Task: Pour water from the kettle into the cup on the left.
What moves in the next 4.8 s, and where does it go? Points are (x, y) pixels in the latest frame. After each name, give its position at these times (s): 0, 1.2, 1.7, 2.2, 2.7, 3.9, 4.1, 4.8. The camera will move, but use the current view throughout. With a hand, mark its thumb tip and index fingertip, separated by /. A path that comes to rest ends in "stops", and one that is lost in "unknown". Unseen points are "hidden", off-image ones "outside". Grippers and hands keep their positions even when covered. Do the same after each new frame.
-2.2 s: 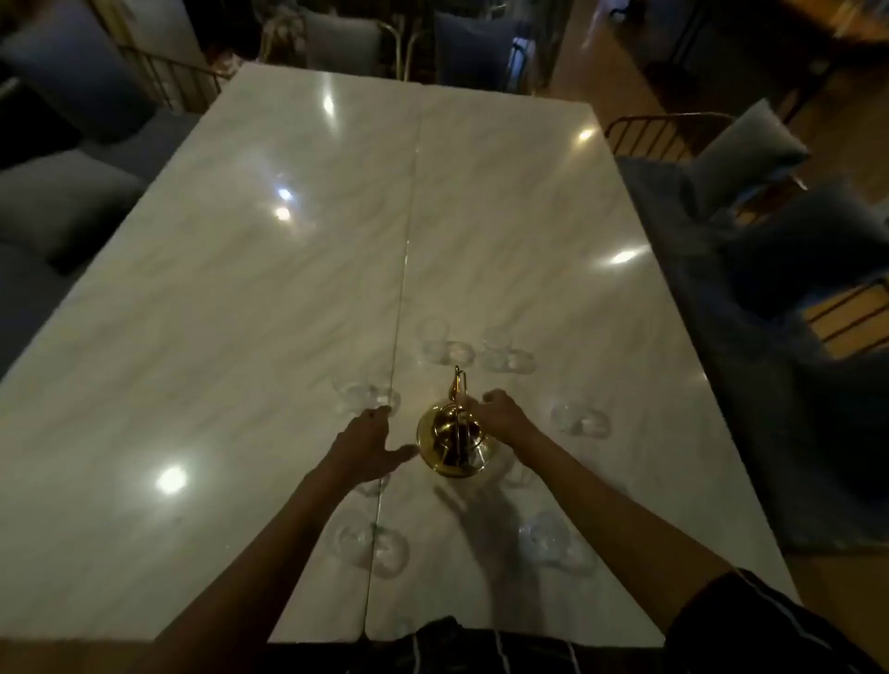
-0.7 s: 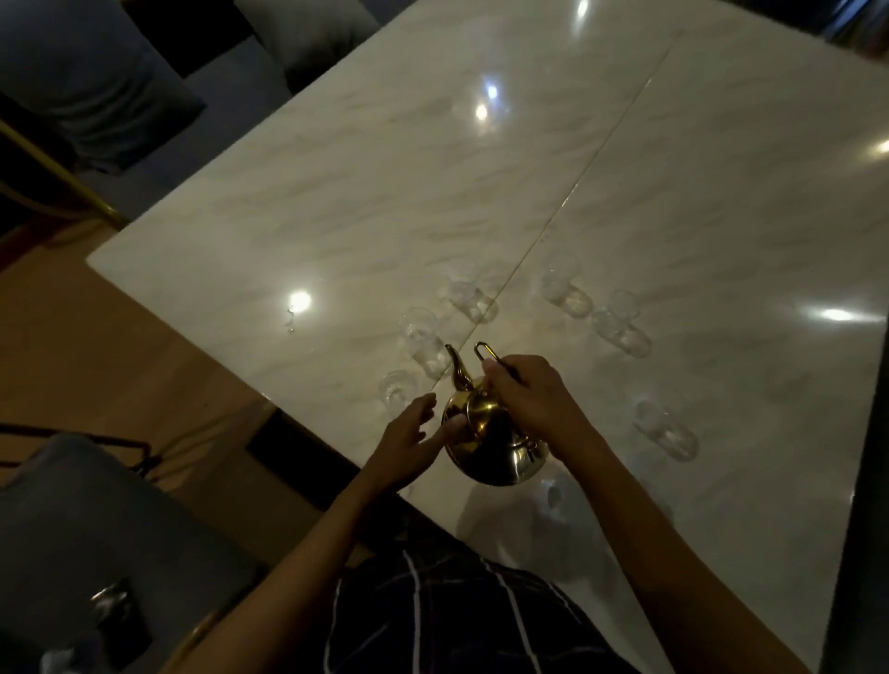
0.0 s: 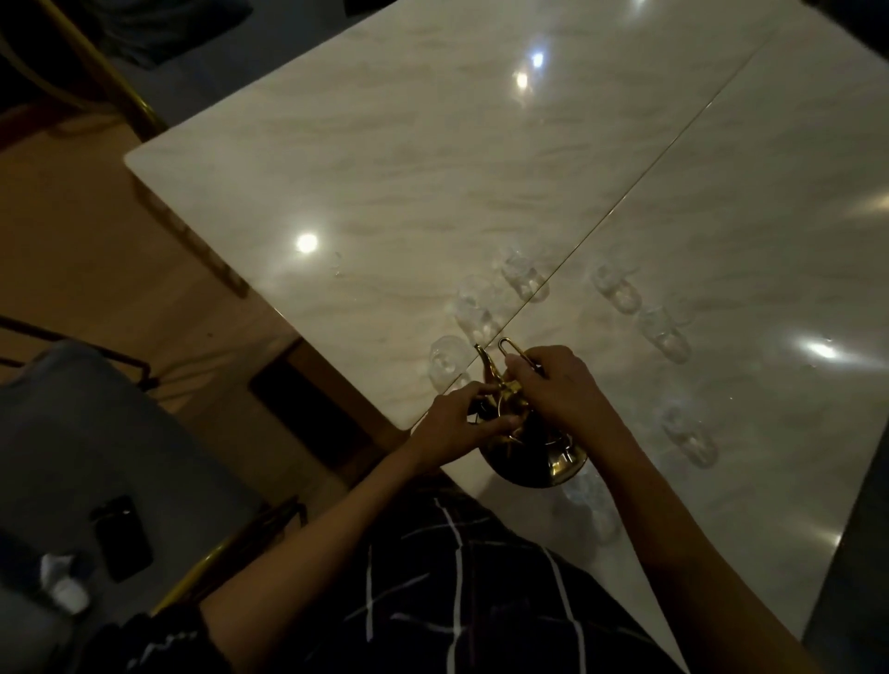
golden kettle: (532, 436) (573, 445) (577, 450) (576, 451) (583, 447) (596, 448) stops
left hand: (516, 422)/(499, 390) (560, 434)/(533, 395) (563, 439)/(534, 397) (565, 438)/(534, 396) (570, 433)/(538, 391) (581, 433)/(548, 390) stops
right hand: (512, 350)/(506, 380) (547, 351)/(544, 382) (546, 353)/(543, 383) (545, 355)/(541, 383) (550, 350)/(546, 377) (561, 349)/(555, 376) stops

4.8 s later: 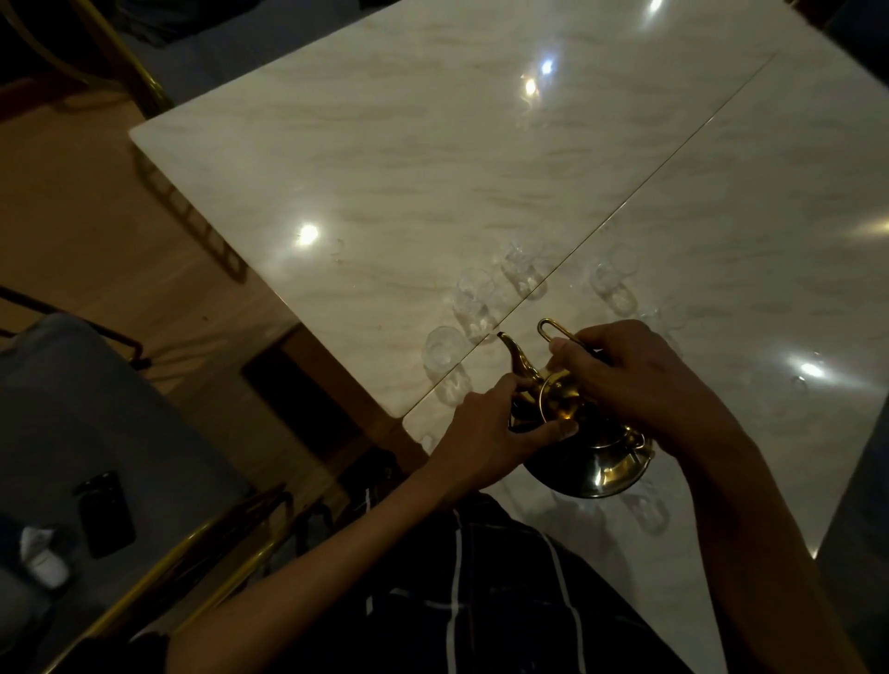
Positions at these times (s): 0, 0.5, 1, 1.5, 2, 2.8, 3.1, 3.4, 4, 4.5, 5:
golden kettle: (583, 436) (560, 432) (513, 423) (560, 411) (584, 371) (540, 341) (548, 342) (551, 341) (571, 334) (587, 324) (607, 317)
left hand: (572, 422)/(539, 379) (551, 417)/(521, 379) (508, 414)/(482, 379) (549, 401)/(519, 364) (574, 354)/(545, 324) (533, 329)/(524, 317) (538, 328)/(533, 320) (543, 326)/(535, 318) (562, 315)/(546, 303) (574, 304)/(557, 295) (590, 297)/(572, 283)
right hand: (554, 335)/(548, 361) (536, 336)/(531, 366) (504, 350)/(501, 383) (561, 336)/(552, 360) (582, 294)/(574, 308) (527, 274)/(526, 291) (530, 270)/(527, 288) (529, 265)/(527, 285) (550, 250)/(547, 269) (560, 234)/(555, 251) (577, 221)/(570, 240)

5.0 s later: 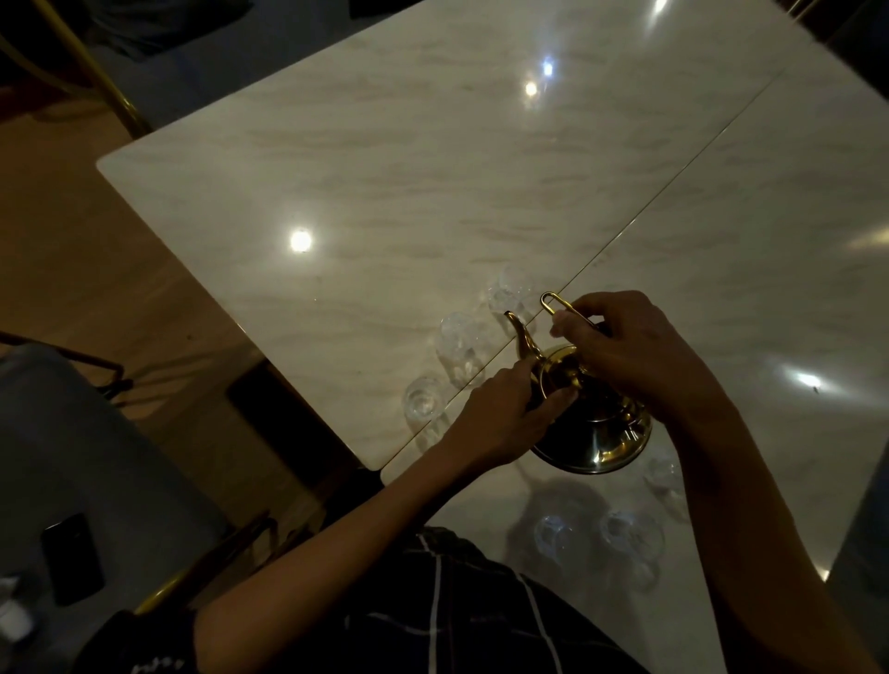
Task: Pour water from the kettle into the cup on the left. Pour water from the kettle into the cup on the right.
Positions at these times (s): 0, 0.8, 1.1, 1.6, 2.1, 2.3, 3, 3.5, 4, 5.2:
golden kettle: (588, 411) (604, 417) (606, 418) (605, 415) (603, 414) (601, 413) (598, 412) (599, 411) (599, 411) (520, 400)
left hand: (570, 383)/(553, 358) (586, 388)/(567, 364) (586, 388)/(567, 362) (588, 388)/(568, 364) (585, 387)/(565, 361) (584, 386)/(564, 360) (582, 385)/(562, 360) (583, 384)/(561, 359) (578, 383)/(559, 360) (517, 388)/(507, 368)
right hand: (555, 310)/(547, 329) (566, 312)/(560, 328) (571, 311)/(564, 328) (569, 309)/(563, 326) (564, 309)/(559, 324) (565, 308)/(557, 325) (563, 308)/(556, 324) (562, 307)/(556, 327) (562, 309)/(554, 326) (518, 332)/(510, 344)

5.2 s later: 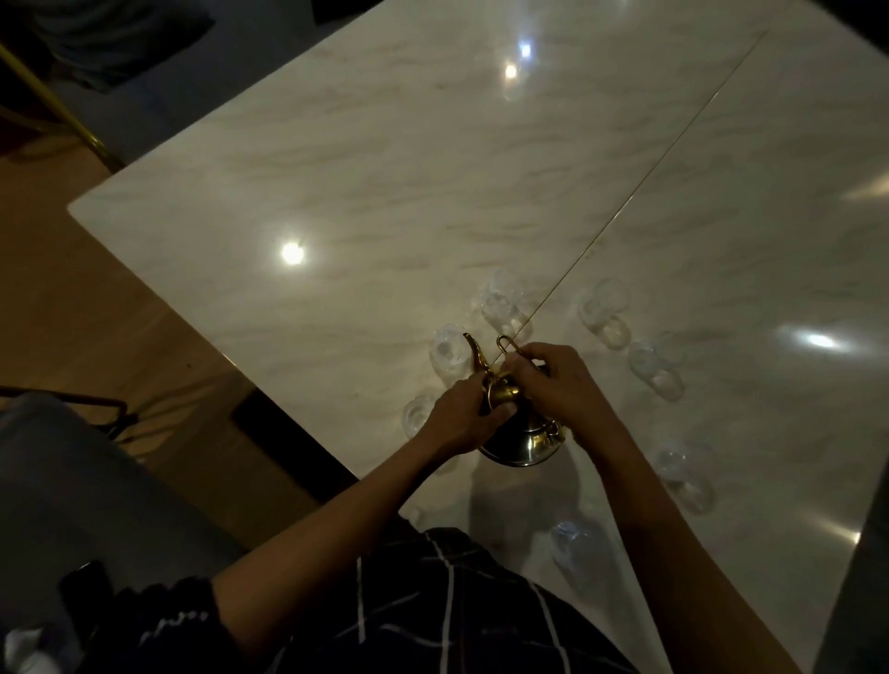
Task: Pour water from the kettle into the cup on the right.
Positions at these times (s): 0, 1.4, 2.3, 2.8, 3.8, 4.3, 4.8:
golden kettle: (518, 418) (545, 358) (583, 359) (605, 359) (629, 357) (633, 358) (636, 357)
left hand: (515, 404)/(503, 383) (546, 329)/(531, 330) (571, 325)/(562, 319) (588, 324)/(579, 319) (607, 322)/(596, 317) (611, 323)/(599, 319) (613, 320)/(602, 313)
right hand: (507, 352)/(501, 363) (547, 281)/(535, 297) (577, 256)/(570, 272) (597, 250)/(586, 262) (612, 242)/(601, 253) (616, 241)/(607, 251) (619, 240)/(609, 248)

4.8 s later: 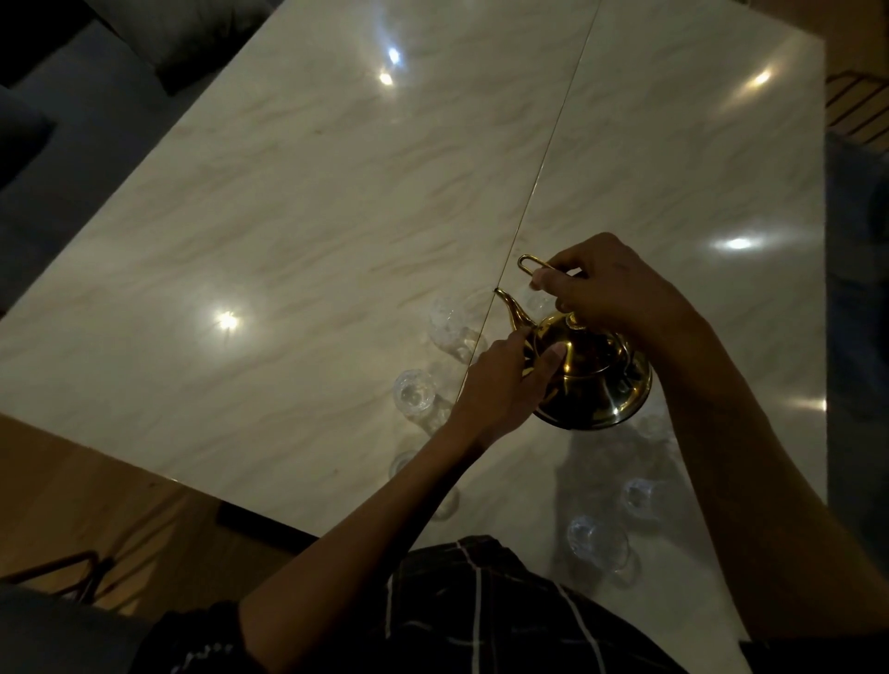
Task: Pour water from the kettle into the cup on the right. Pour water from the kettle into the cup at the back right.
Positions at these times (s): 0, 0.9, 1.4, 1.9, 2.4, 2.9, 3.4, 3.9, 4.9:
golden kettle: (589, 371) (589, 368) (587, 366) (590, 365) (591, 365) (571, 367) (535, 370) (528, 375) (597, 356)
left hand: (557, 341)/(545, 332) (559, 340)/(547, 333) (557, 338)/(546, 330) (558, 338)/(545, 330) (559, 339)/(546, 330) (545, 338)/(531, 335) (518, 347)/(505, 340) (523, 362)/(509, 340) (588, 334)/(574, 314)
right hand: (537, 269)/(530, 275) (535, 267)/(532, 274) (533, 267)/(530, 271) (535, 266)/(530, 269) (534, 264)/(533, 267) (519, 272)/(515, 280) (497, 293)/(494, 301) (527, 308)/(517, 320) (598, 276)/(590, 295)

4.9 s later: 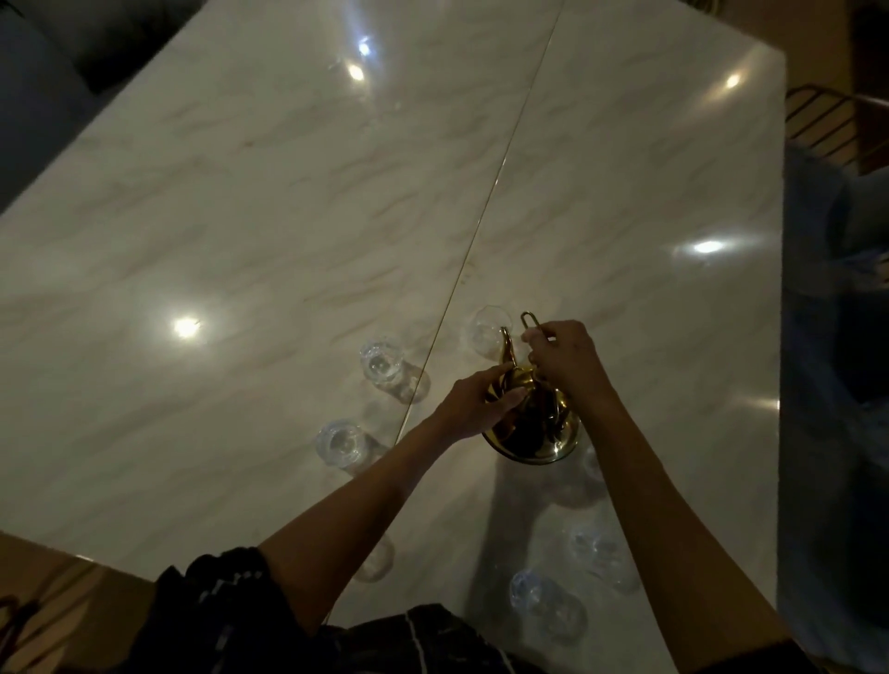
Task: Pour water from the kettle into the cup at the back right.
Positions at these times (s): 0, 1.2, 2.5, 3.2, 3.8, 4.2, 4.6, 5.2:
golden kettle: (531, 414) (572, 415) (607, 422) (611, 421) (617, 421) (620, 420) (624, 419) (627, 419)
left hand: (522, 389)/(511, 362) (559, 383)/(551, 362) (587, 388)/(573, 357) (595, 386)/(578, 359) (597, 385)/(581, 354) (597, 384)/(581, 353) (601, 384)/(586, 354) (605, 384)/(587, 351)
right hand: (529, 330)/(524, 348) (566, 310)/(564, 320) (594, 301)/(588, 313) (597, 300)/(593, 311) (601, 300)/(596, 310) (602, 297)/(597, 311) (607, 294)/(601, 306) (610, 293)/(604, 306)

